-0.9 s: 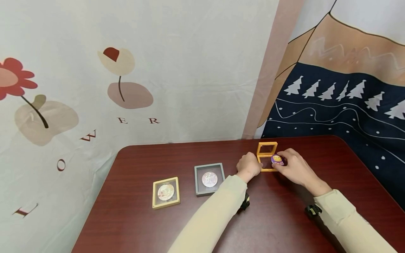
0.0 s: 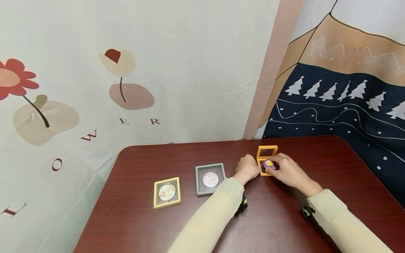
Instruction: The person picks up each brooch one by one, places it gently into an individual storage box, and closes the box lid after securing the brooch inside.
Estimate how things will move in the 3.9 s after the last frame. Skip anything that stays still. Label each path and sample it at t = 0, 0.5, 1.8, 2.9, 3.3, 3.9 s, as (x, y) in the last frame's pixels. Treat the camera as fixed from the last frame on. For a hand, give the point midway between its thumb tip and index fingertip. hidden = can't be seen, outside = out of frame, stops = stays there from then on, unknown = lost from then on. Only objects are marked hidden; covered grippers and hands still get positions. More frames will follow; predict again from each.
right hand: (263, 165) (262, 167) (269, 148) (272, 170) stops

